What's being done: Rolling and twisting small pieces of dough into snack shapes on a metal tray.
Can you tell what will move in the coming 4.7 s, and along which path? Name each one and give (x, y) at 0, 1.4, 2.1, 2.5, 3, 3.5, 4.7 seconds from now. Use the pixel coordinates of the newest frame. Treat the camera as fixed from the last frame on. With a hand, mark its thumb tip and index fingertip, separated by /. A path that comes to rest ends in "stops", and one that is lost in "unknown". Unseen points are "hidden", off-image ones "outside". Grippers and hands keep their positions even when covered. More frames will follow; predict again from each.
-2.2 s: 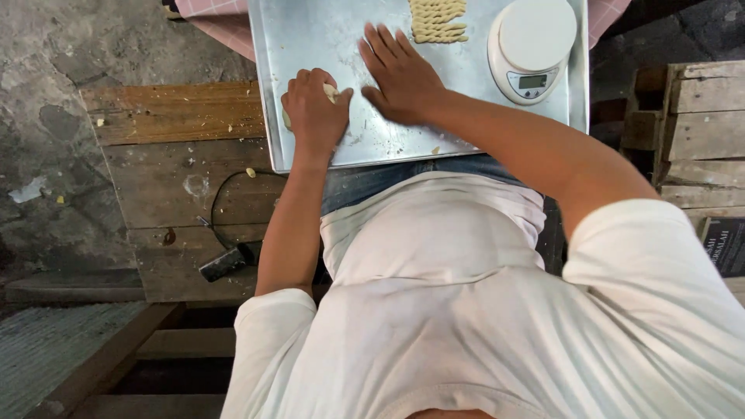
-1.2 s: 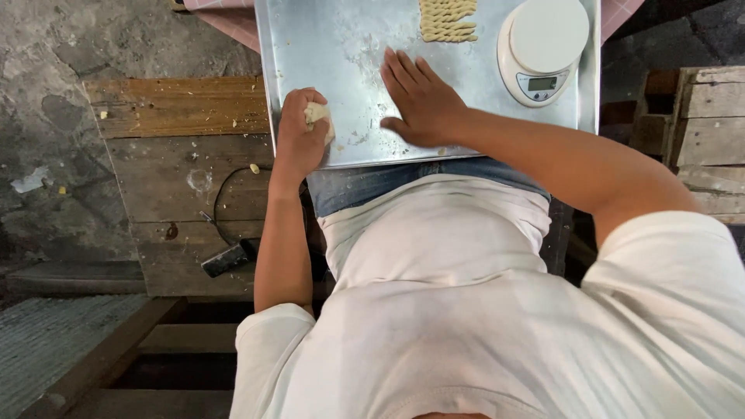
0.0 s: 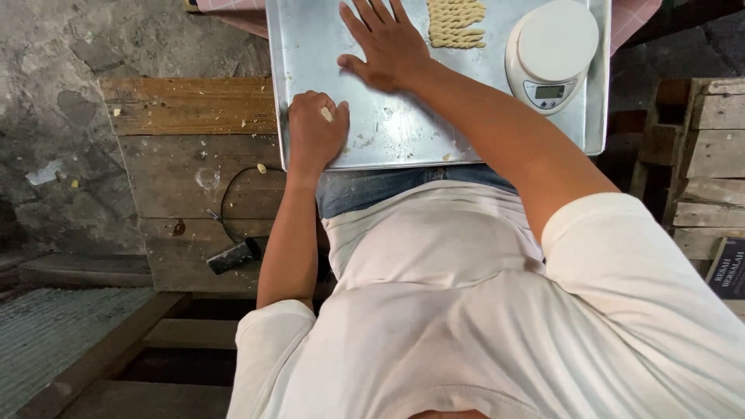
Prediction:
thin dough strand: hidden (398, 56) hidden hidden (394, 52) hidden (410, 80)
left hand: (343, 104)/(332, 121) (339, 91)/(329, 64) (392, 86)/(388, 49) (389, 77)/(384, 41) (392, 87)/(386, 49) (410, 112)/(405, 74) (403, 113)/(391, 76)
right hand: (339, 59)/(344, 7) outside/(406, 15) (399, 76)/(393, 39) (394, 65)/(390, 28) (400, 76)/(397, 38) (416, 104)/(409, 67) (425, 107)/(426, 68)

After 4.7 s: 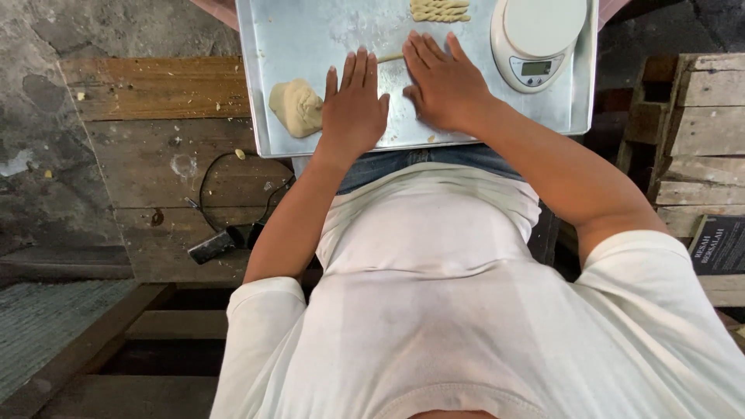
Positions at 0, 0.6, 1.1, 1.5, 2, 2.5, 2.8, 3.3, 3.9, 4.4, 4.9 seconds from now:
thin dough strand: (390, 58) (390, 63) (390, 66) (392, 66) (395, 74) (397, 78) (398, 79) (401, 76) (404, 76) (405, 80) (400, 83)
left hand: (384, 94)/(370, 55) (388, 97)/(384, 59) (387, 97)/(380, 60) (387, 98)/(378, 61) (390, 109)/(372, 74) (397, 106)/(391, 70) (395, 113)/(392, 77) (398, 111)/(393, 75) (399, 112)/(389, 78) (395, 116)/(381, 81) (399, 119)/(395, 81)
right hand: (407, 87)/(406, 45) (398, 91)/(391, 52) (398, 91)/(398, 52) (400, 91)/(404, 50) (411, 106)/(415, 66) (402, 100)/(398, 63) (406, 109)/(404, 73) (407, 104)/(407, 67) (417, 103)/(420, 63) (424, 108)/(428, 68) (406, 112)/(404, 77)

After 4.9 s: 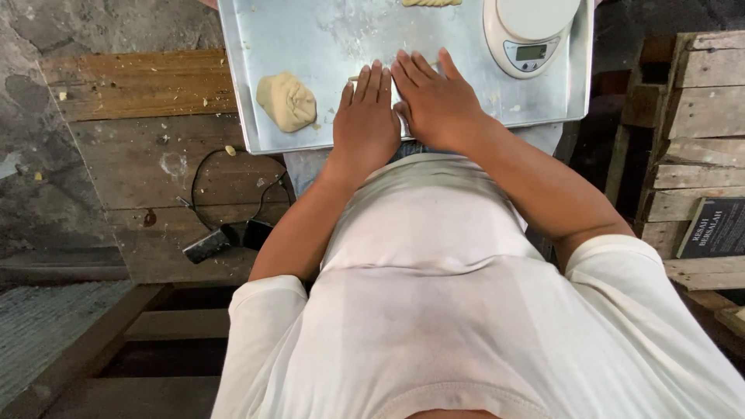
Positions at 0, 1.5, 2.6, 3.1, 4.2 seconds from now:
thin dough strand: (392, 72) (401, 66) (411, 91) (405, 102) (419, 92)
left hand: (392, 110)/(387, 70) (386, 101)/(369, 65) (377, 112)/(380, 111) (399, 109)/(406, 93) (400, 98)/(404, 100)
right hand: (399, 103)/(396, 66) (422, 90)/(429, 47) (444, 97)/(443, 98) (430, 105)/(410, 107) (444, 95)/(437, 97)

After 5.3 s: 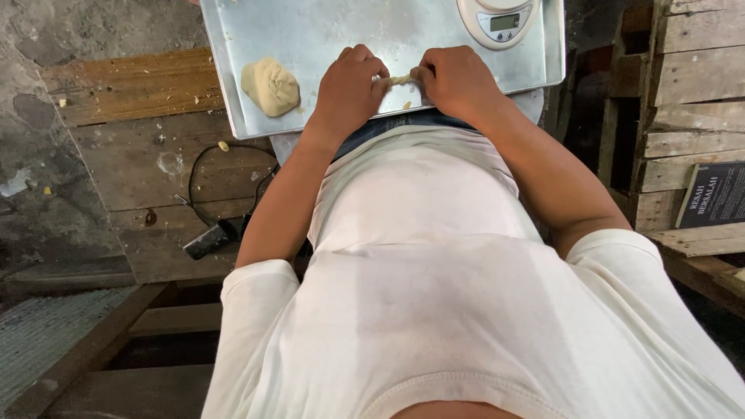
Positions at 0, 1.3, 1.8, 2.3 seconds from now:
thin dough strand: (399, 80) (393, 66) stops
right hand: (420, 69)/(426, 84) (417, 59)/(412, 62) stops

